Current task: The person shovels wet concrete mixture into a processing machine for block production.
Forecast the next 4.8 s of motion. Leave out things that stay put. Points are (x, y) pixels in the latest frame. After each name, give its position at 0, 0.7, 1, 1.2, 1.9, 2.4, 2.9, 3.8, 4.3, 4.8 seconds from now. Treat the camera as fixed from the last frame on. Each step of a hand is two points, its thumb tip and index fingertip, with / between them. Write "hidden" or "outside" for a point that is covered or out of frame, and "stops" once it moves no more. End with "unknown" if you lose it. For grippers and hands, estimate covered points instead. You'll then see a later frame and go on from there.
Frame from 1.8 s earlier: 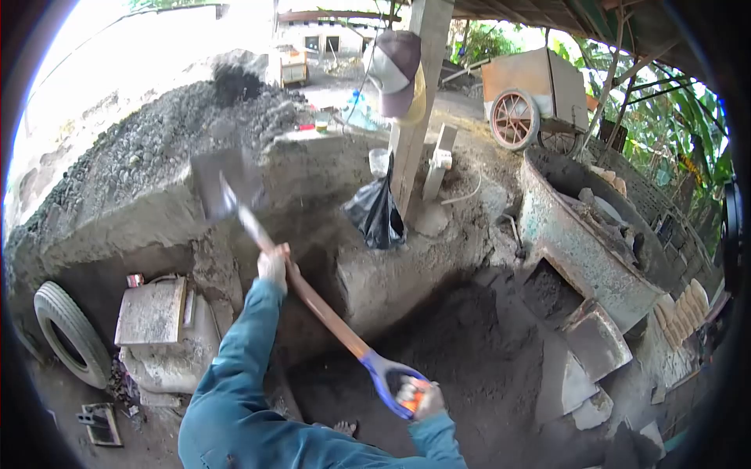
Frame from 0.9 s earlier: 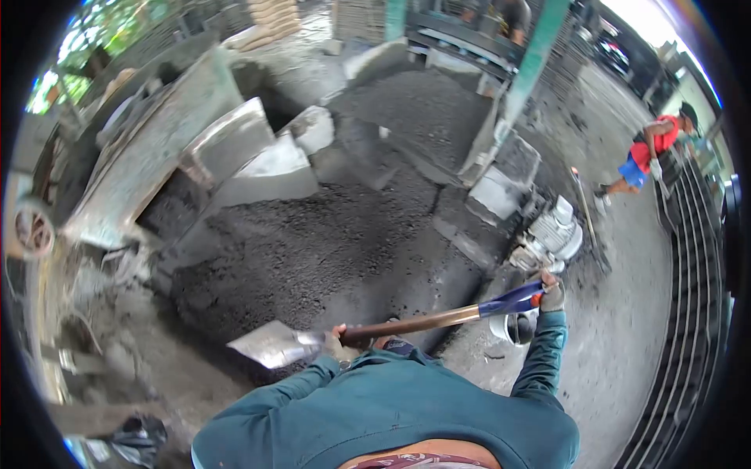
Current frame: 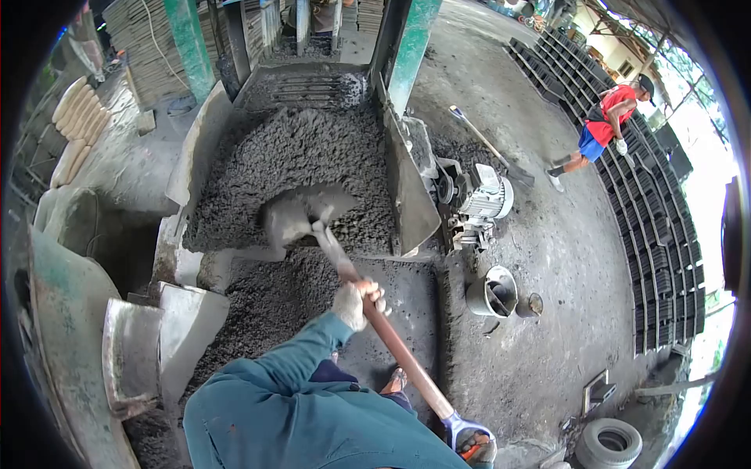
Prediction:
shovel with wooden shaft and blue handle: (375, 317) (375, 328) (411, 418) (423, 441) (385, 361) (387, 315) (468, 420) (360, 237) (360, 406) outside
left hand: (377, 285)/(371, 287) (375, 289)/(367, 296) (420, 382)/(412, 386) (419, 378)/(414, 387) (362, 305)/(390, 332) (353, 187)/(363, 212) (400, 359)/(460, 384) (315, 161)/(315, 176) (324, 395)/(326, 400) outside
right hand: (481, 434)/(477, 437) (467, 447)/(466, 445) outside outside outside (466, 465)/(467, 448) unknown

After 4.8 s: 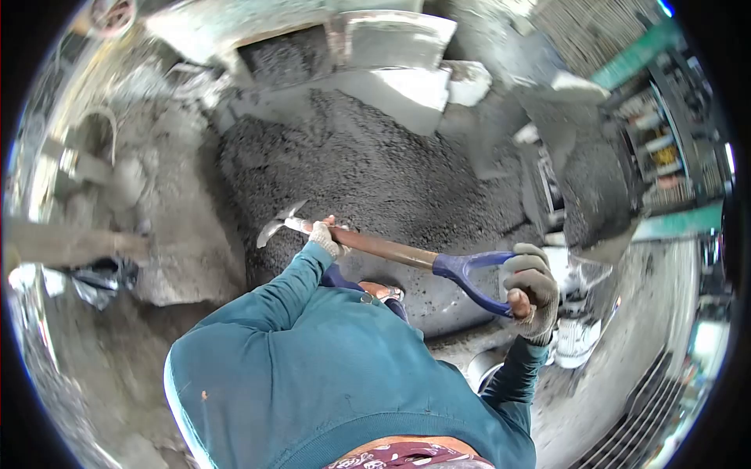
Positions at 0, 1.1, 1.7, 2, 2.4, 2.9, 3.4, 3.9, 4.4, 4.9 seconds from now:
shovel with wooden shaft and blue handle: (381, 249) (281, 306) (260, 273) (286, 263) (375, 151) (348, 165) (287, 359) (277, 299) (318, 266) (464, 110)
left hand: (334, 218)/(334, 222) (258, 413)/(272, 411) (233, 349)/(241, 351) (232, 337)/(241, 343) (250, 197)/(262, 209) (237, 220)/(250, 233) (267, 456)/(272, 455) (253, 366)/(263, 372) (251, 344)/(263, 352) (350, 154)/(332, 135)
right hand: (506, 298)/(509, 283) (280, 293)/(278, 300) (257, 252)/(260, 252) (290, 235)/(293, 236) (415, 123)/(414, 129) (410, 118)/(410, 120) (274, 359)/(274, 359) (274, 283)/(276, 282) (313, 246)/(318, 247) (519, 94)/(520, 98)

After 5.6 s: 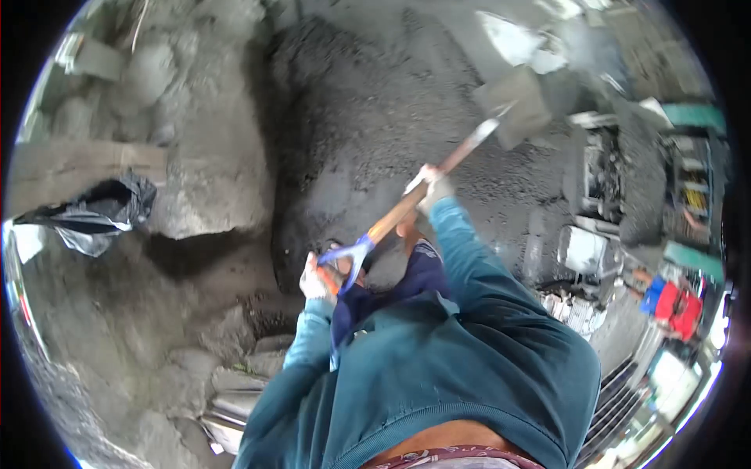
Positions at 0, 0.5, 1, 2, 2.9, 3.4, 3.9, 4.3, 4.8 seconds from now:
shovel with wooden shaft and blue handle: (420, 190) (337, 245) (381, 219) (631, 179) outside (356, 12) (561, 1) (632, 59) outside
left hand: (310, 256)/(320, 269) (290, 328)/(296, 324) (311, 305)/(322, 315) (554, 224)/(559, 214) (521, 31)/(502, 16) outside outside (634, 32)/(626, 30) outside
right hand: (424, 169)/(425, 171) (331, 243)/(331, 245) (374, 213)/(376, 214) (637, 167)/(632, 166) (465, 112)/(472, 93) (507, 178)/(510, 170) (589, 184)/(588, 180) (630, 174)/(626, 172) (568, 123)/(561, 118)

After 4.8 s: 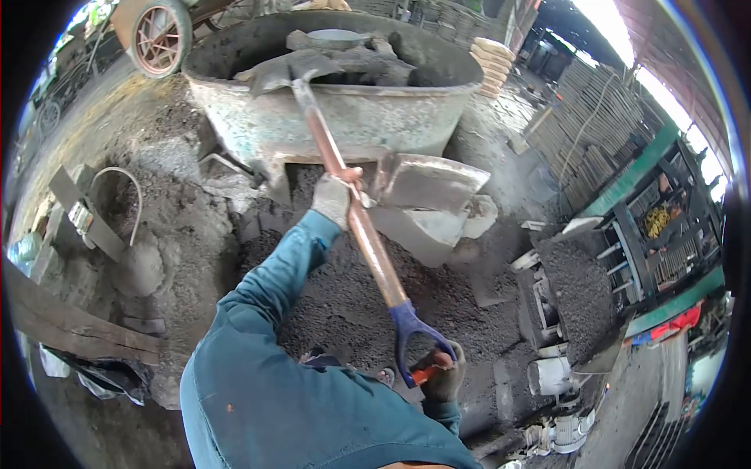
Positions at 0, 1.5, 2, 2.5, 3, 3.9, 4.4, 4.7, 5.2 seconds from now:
shovel with wooden shaft and blue handle: (358, 217) (468, 396) (527, 341) (525, 363) (496, 411) (458, 401) (442, 402) (422, 411) (568, 392)
left hand: (358, 170)/(355, 176) (481, 378)/(476, 380) (527, 329)/(525, 332) (527, 361)/(517, 359) (488, 395)/(484, 400) (458, 389)/(455, 389) (447, 391)/(438, 401) (429, 385)/(424, 390) (592, 368)/(582, 372)
right hand: (440, 352)/(439, 345) outside (529, 378)/(528, 381) (529, 394)/(530, 396) (490, 455)/(495, 455) (452, 435)/(452, 440) (412, 468)/outside outside outside

